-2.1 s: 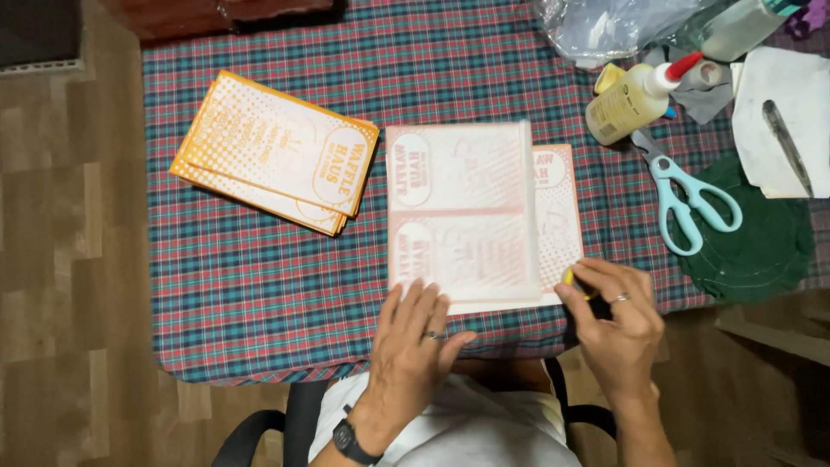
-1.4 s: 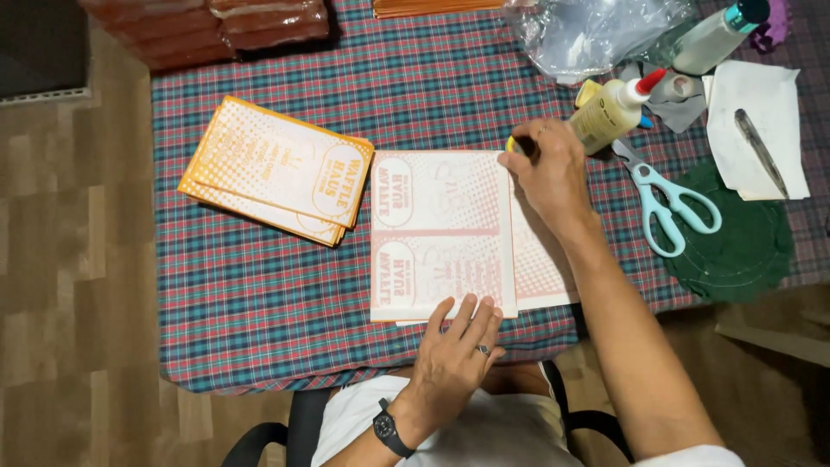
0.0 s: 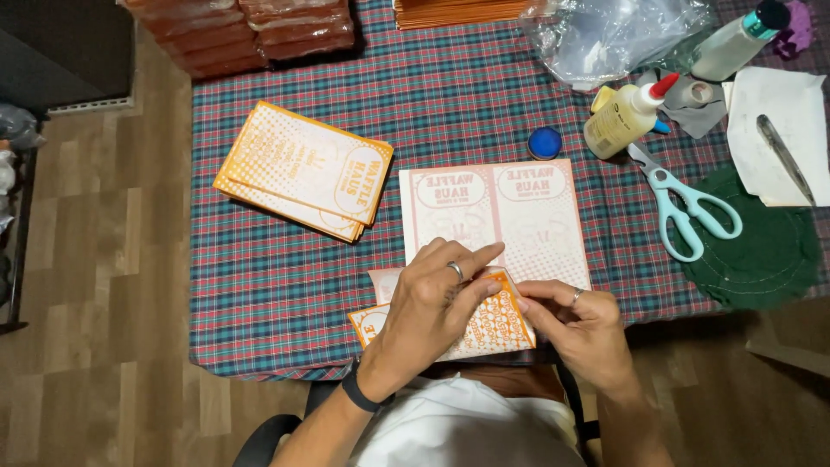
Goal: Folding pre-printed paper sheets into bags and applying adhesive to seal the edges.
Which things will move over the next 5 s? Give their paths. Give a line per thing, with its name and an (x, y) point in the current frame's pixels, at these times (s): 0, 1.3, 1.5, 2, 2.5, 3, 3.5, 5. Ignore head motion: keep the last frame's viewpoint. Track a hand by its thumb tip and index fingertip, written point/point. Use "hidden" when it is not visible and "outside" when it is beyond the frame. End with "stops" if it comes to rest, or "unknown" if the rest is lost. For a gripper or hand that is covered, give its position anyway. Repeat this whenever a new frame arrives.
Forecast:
orange printed Waffle Haus paper bag: (454, 318) (476, 324) (477, 325) (533, 265) (487, 229) stops
small round blue-lidded jar: (545, 143) (545, 143) (545, 143) (545, 143) (545, 143) (545, 143) (545, 143) (543, 286)
left hand: (499, 282)/(501, 244) (483, 277)/(479, 267) (485, 278)/(482, 267) (519, 235)/(516, 232) (465, 301)/(469, 296) (455, 301)/(461, 295) (459, 295)/(461, 298) (455, 295)/(481, 290)
right hand: (519, 307)/(516, 291) (551, 327)/(555, 317) (553, 324)/(556, 316) (586, 265)/(603, 254) (521, 298)/(512, 298) (519, 298)/(511, 301) (516, 297)/(511, 300) (528, 299)/(538, 284)

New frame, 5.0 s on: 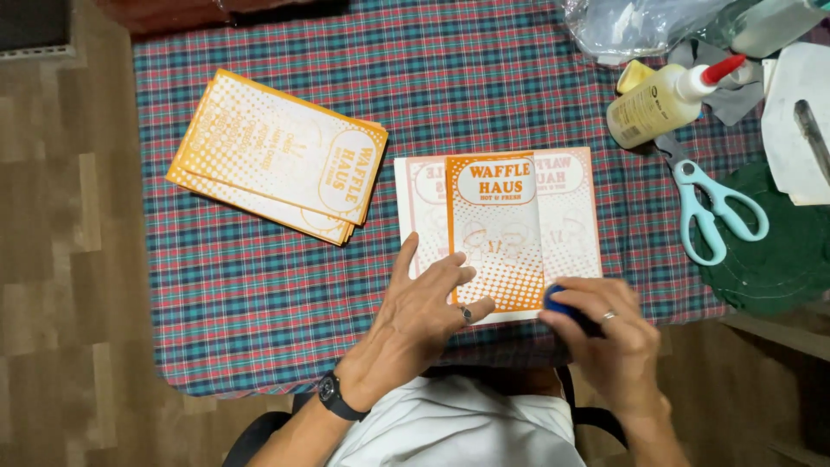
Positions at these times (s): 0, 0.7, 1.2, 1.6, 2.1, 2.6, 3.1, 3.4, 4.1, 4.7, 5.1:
orange printed Waffle Haus paper bag: (494, 232) (494, 234) (493, 235) (491, 237) (490, 310) (292, 152) (276, 162) stops
small round blue-lidded jar: (562, 302) (535, 158) (576, 294) (569, 293) (638, 259) stops
left hand: (460, 307)/(491, 304) (436, 306)/(494, 304) (427, 302)/(475, 285) (430, 312)/(466, 306) (494, 389)/(481, 400) (210, 132)/(136, 95) (430, 319)/(405, 270) (434, 330)/(425, 288) (441, 332)/(415, 323) (437, 330)/(413, 322) (436, 330)/(417, 316)
right hand: (541, 312)/(555, 298) (507, 170)/(529, 152) (558, 310)/(568, 294) (553, 307)/(558, 293) (625, 258)/(637, 245) (623, 257)/(636, 250) (579, 315)/(585, 289) stops

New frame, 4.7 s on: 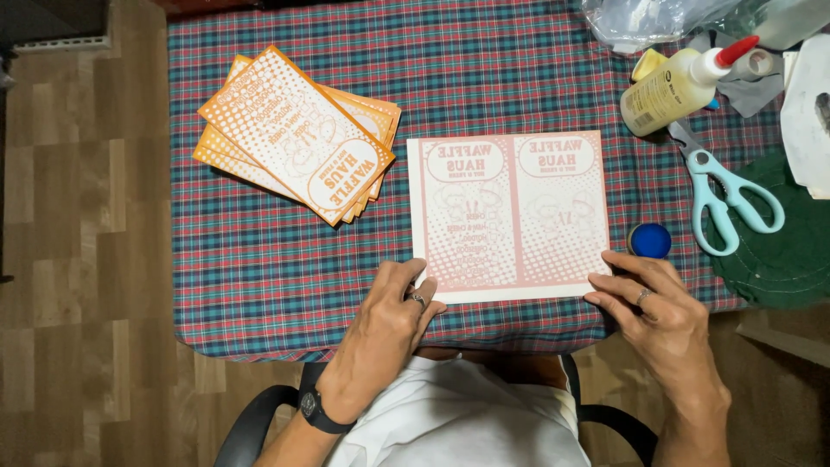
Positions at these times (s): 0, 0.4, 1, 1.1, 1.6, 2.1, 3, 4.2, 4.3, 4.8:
black pen: (824, 114) (824, 114) (824, 114) (824, 114) (824, 114) (824, 114) (824, 114) outside outside outside
left hand: (443, 303)/(421, 295) (442, 302)/(425, 289) (452, 307)/(429, 286) (450, 302)/(429, 287) (452, 304)/(431, 289) (455, 300)/(438, 282) (456, 303)/(443, 282) (463, 305)/(441, 278) stops
right hand: (590, 301)/(594, 276) (589, 299)/(593, 277) (596, 295)/(593, 277) (596, 292)/(592, 276) (596, 291)/(593, 276) (586, 290)/(594, 277) (527, 293)/(538, 280) outside outside outside

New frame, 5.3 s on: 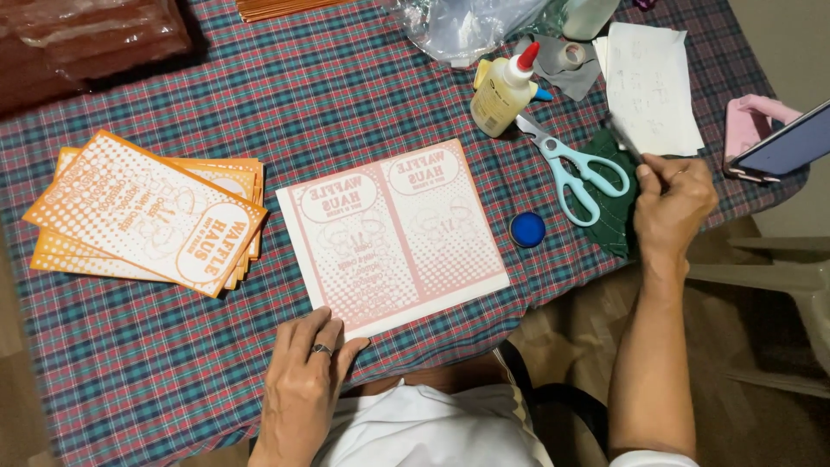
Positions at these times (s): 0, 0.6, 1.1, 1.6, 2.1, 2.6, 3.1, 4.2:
right hand: (646, 169)/(649, 157) (431, 319)/(432, 300) (421, 314)/(420, 301) (416, 317)/(420, 302) (418, 316)/(419, 303) (419, 319)/(419, 303) (418, 321)/(418, 306) (476, 273)/(481, 250)

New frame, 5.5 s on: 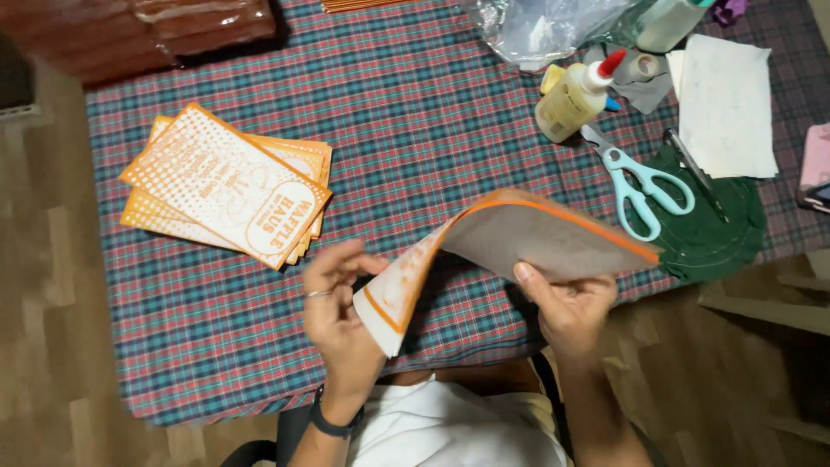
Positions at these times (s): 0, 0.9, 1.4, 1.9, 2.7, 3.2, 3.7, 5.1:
stack of unfolded printed sheets: (486, 240) (470, 247) (475, 244) (444, 227) (436, 232) stops
left hand: (405, 282)/(356, 245) (400, 263)/(390, 255) (399, 259)/(391, 260) (384, 258)/(349, 235) (451, 306)/(441, 299) (443, 297)/(438, 306) (444, 294)/(437, 305) (456, 303)/(438, 306)
right hand: (522, 266)/(534, 259) (499, 254)/(519, 247) (501, 255)/(520, 246) (504, 270)/(518, 235) (504, 269)/(509, 242) (479, 296)/(478, 276) (467, 308)/(468, 288) (467, 305)/(465, 285)

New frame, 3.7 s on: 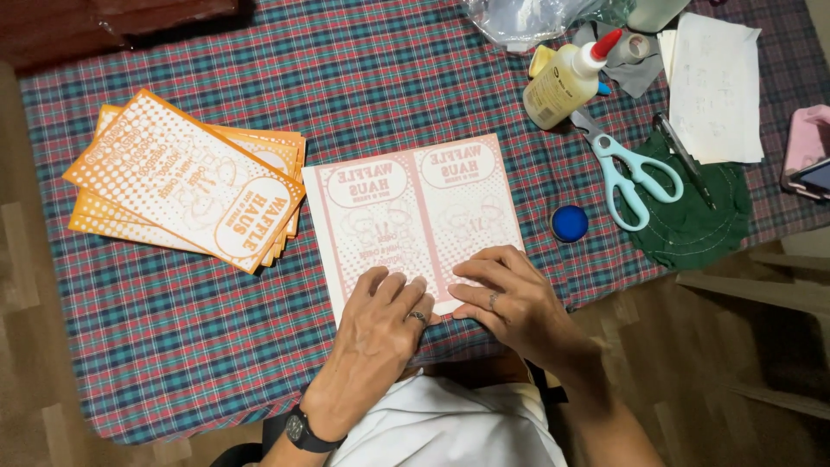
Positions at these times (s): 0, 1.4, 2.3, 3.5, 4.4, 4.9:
left hand: (428, 297)/(421, 308) (440, 307)/(422, 309) (411, 304)/(422, 304) (361, 336)/(353, 325) (346, 338)/(340, 319) (342, 324)/(330, 345)
right hand: (452, 309)/(453, 289) (453, 307)/(450, 285) (449, 299)/(455, 293) (437, 303)/(437, 302) stops

